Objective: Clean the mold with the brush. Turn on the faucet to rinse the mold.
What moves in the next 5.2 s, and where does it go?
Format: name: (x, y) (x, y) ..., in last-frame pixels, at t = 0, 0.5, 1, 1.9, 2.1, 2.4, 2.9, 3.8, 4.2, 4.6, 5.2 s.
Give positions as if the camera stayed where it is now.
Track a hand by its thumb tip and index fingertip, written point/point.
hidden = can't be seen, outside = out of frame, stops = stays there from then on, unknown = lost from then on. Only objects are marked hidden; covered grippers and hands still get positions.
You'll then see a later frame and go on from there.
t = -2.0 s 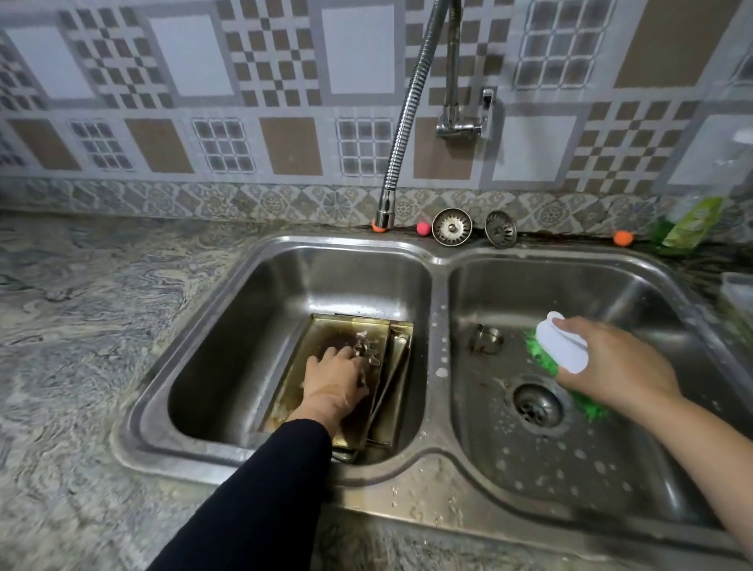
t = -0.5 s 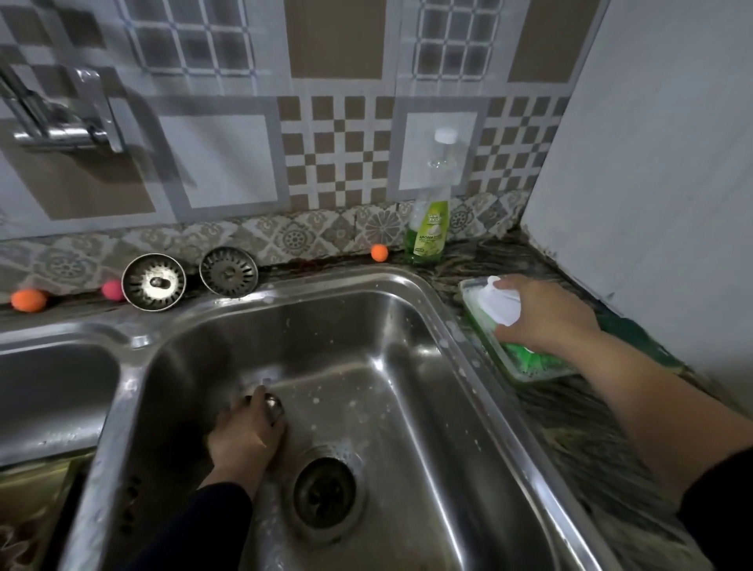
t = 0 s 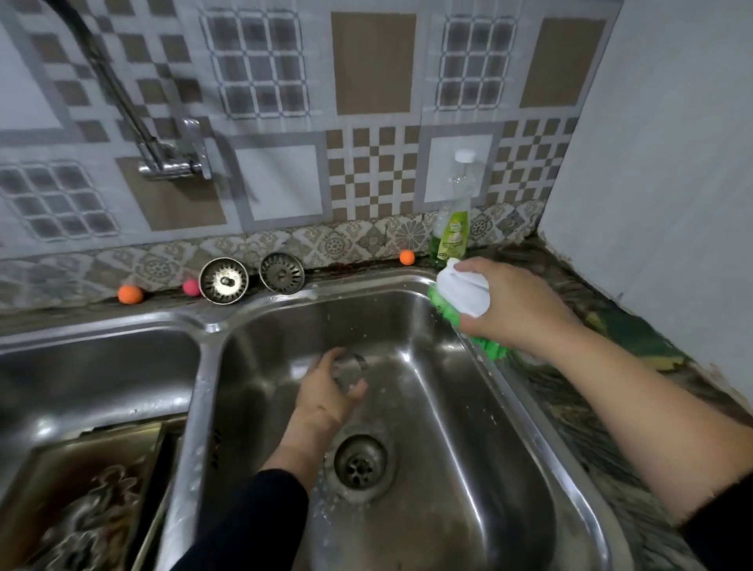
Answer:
white scrub brush with green bristles: (467, 301) (379, 373) (378, 378) (427, 390) (454, 400) (568, 398) (600, 404) stops
rounded metal cookie mold: (347, 370) (341, 423) (326, 398) (404, 406) (423, 403) (454, 396) (392, 429) (34, 512) hidden hidden hidden
flexible chrome faucet hose: (82, 35) (82, 35) (82, 35) (82, 35) (82, 35) (82, 35) (82, 35) (82, 35) (82, 35) (23, 128) (23, 128)
chrome faucet lever: (198, 150) (198, 150) (198, 150) (198, 150) (198, 150) (198, 150) (198, 150) (198, 150) (198, 150) (198, 150) (203, 166)
left hand: (363, 380)/(344, 351) (368, 443)/(347, 382) (354, 409)/(338, 369) (395, 386)/(400, 382) (418, 375)/(408, 366) (489, 406)/(452, 370) (420, 442)/(400, 394) (45, 518)/(27, 477) (44, 425)/(52, 398) outside (29, 250)/(48, 275)
right hand: (456, 320)/(455, 262) (362, 404)/(362, 335) (368, 406)/(367, 335) (440, 432)/(419, 359) (473, 449)/(455, 368) (592, 435)/(594, 366) (477, 441)/(466, 384) (137, 507)/(160, 441) (131, 486)/(150, 435) (183, 217)/(194, 201) (201, 163)/(195, 161)

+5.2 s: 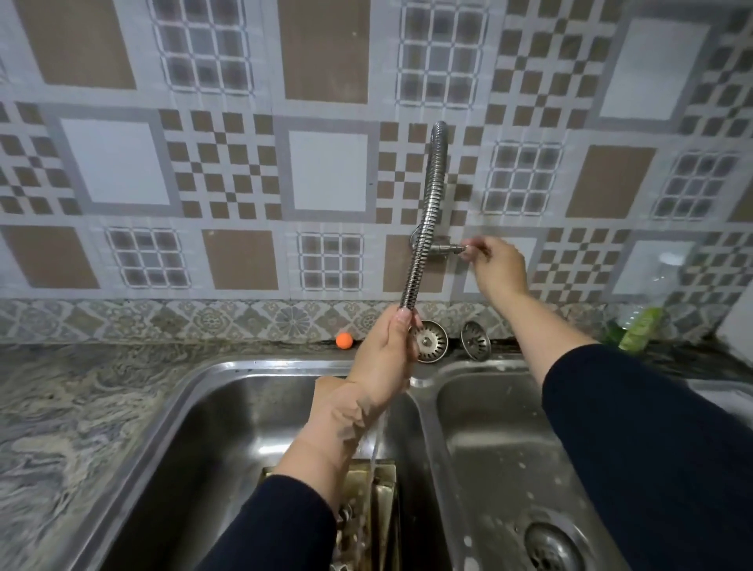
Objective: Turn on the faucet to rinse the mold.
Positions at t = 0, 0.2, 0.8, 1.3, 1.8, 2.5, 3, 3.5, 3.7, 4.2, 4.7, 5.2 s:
flower-shaped metal cookie mold: outside outside outside (378, 540) (382, 536) (368, 542) (393, 528) (503, 488) (555, 496) (582, 483) stops
flexible chrome faucet hose: (428, 224) (429, 226) (426, 267) stops
left hand: (403, 308)/(419, 329) (404, 306)/(422, 330) outside/(321, 555) (376, 509)/(393, 507) (379, 515)/(396, 520) (348, 523)/(366, 511) (383, 515)/(392, 519) (462, 506)/(444, 458) (471, 518)/(447, 462) (469, 513)/(447, 463) outside/(390, 545) outside/(303, 565)
right hand: (473, 248)/(463, 245) (476, 262)/(463, 255) outside/(338, 555) (377, 539)/(374, 540) (376, 551)/(374, 558) (369, 534)/(360, 530) (391, 549)/(381, 486) (496, 501)/(500, 466) (545, 512)/(557, 490) (578, 493)/(578, 471) (428, 533)/(412, 499) outside

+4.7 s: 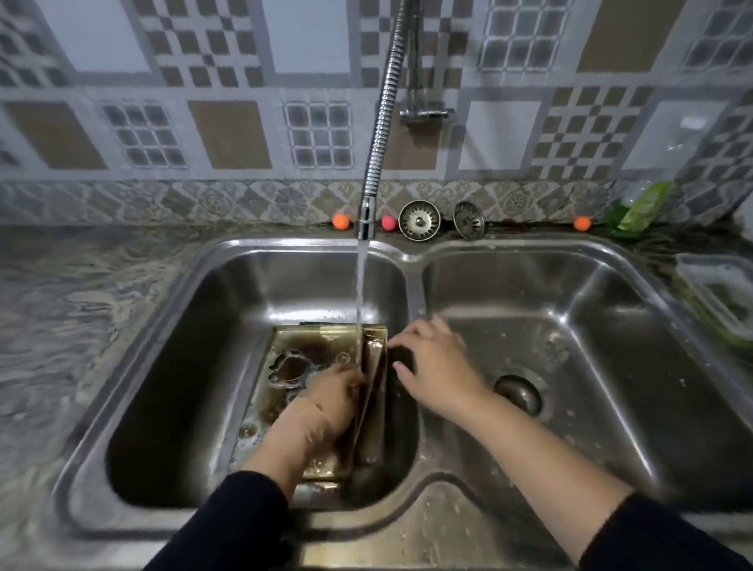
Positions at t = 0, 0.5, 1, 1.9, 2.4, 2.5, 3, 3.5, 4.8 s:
small metal cookie mold: hidden (301, 391) (343, 368) (345, 353) (421, 331) (478, 330) (568, 359) hidden (557, 370)
gingerbread-man metal cookie mold: (342, 361) (342, 361) (342, 361) (342, 361) (342, 361) (342, 361) (342, 361) (342, 361) (359, 374)
left hand: (352, 390)/(371, 376) (305, 396)/(304, 388) (353, 339)/(373, 355) (335, 346)/(342, 323) (398, 325)/(398, 315) (436, 341)/(421, 316) (445, 370)/(428, 325) (434, 361)/(432, 333) (351, 341)/(374, 355)
right hand: (393, 357)/(384, 336) (314, 402)/(314, 405) (352, 382)/(345, 376) (349, 367)/(333, 330) (409, 349)/(416, 303) (459, 348)/(472, 311) (559, 371)/(572, 355) (490, 356)/(487, 323) (358, 381)/(348, 378)

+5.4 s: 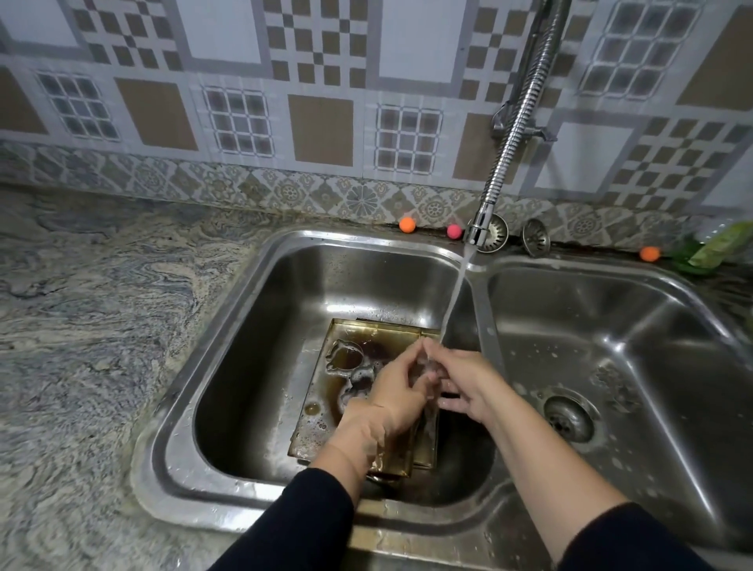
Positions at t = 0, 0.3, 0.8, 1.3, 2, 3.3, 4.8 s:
gingerbread-man metal cookie mold: (426, 366) (433, 360) (452, 355) (630, 384) (610, 376) (624, 385) (624, 385)
left hand: (431, 376)/(426, 337) (439, 374)/(430, 339) (456, 374)/(453, 329) (528, 395)/(510, 342) (541, 393)/(511, 343) (426, 357)/(442, 352) (412, 335)/(432, 336)
right hand: (420, 343)/(417, 357) (446, 351)/(434, 341) (460, 360)/(449, 338) (621, 379)/(635, 373) (608, 383)/(608, 358) (425, 354)/(415, 359) (436, 366)/(425, 341)

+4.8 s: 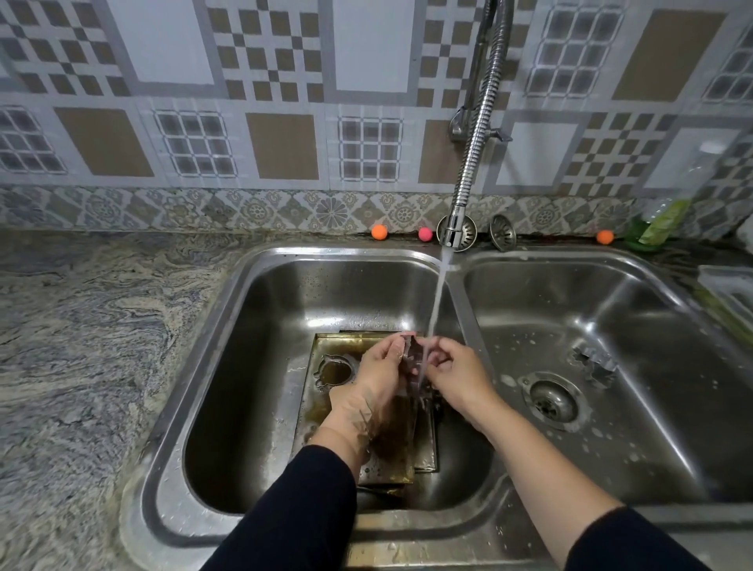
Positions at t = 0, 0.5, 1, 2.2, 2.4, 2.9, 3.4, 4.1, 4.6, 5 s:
rounded metal cookie mold: (335, 371) (335, 371) (335, 371) (335, 371) (339, 378) (415, 381) (419, 393) (414, 377) (434, 365) (610, 374)
metal cookie mold: (413, 357) (493, 332) (622, 389) (626, 398) stops
left hand: (399, 341)/(419, 339) (452, 341)/(465, 326) (499, 371)/(476, 332) (329, 399)/(324, 374) (329, 394)/(333, 380) (414, 350)/(419, 368) (423, 377)/(419, 370) (437, 405)/(413, 352) (444, 389)/(433, 342) (511, 383)/(479, 338)
right hand: (426, 369)/(413, 346) (481, 348)/(486, 314) (622, 401)/(637, 390) (359, 395)/(341, 362) (353, 385)/(347, 385) (415, 377)/(405, 380) (428, 377)/(416, 388) (418, 363)/(401, 368) (436, 348)/(436, 338) (597, 388)/(602, 358)

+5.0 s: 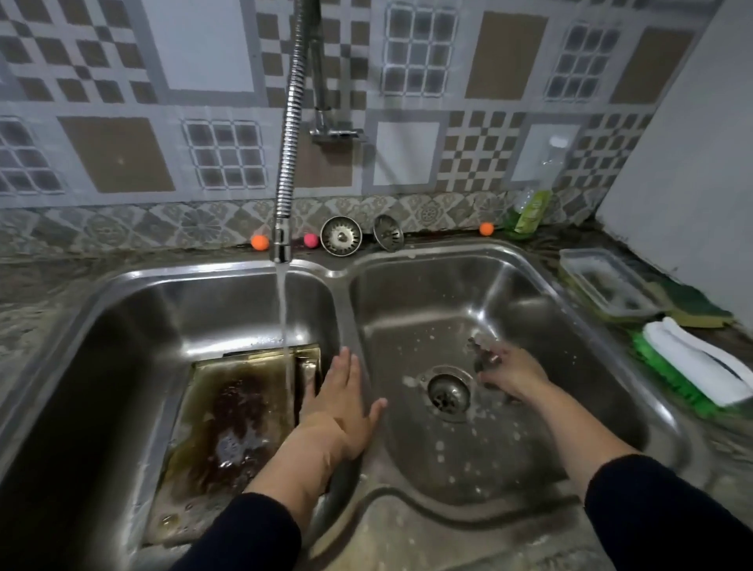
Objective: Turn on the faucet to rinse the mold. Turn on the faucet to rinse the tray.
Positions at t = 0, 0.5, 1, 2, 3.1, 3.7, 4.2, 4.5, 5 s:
rounded metal cookie mold: (489, 363) (507, 365) (505, 366) (505, 366) (505, 366) (505, 366) (505, 366) hidden hidden
stained golden baking tray: (227, 441) (227, 441) (227, 441) (241, 448) (231, 384) (250, 369) (273, 350) (295, 291) (457, 257)
left hand: (383, 391)/(355, 347) (379, 391)/(353, 347) (315, 400)/(314, 368) (239, 448)/(221, 423) (148, 355)/(145, 324) (300, 343)/(300, 296) (245, 357)/(231, 325) (306, 366)/(289, 300) (417, 318)/(399, 249)
right hand: (475, 379)/(481, 348) (503, 379)/(509, 353) (394, 372)/(385, 347) (263, 379)/(281, 352) (255, 342)/(284, 305) (308, 289)/(317, 263) (341, 252)/(339, 228) (375, 208)/(379, 188) (461, 274)/(475, 250)

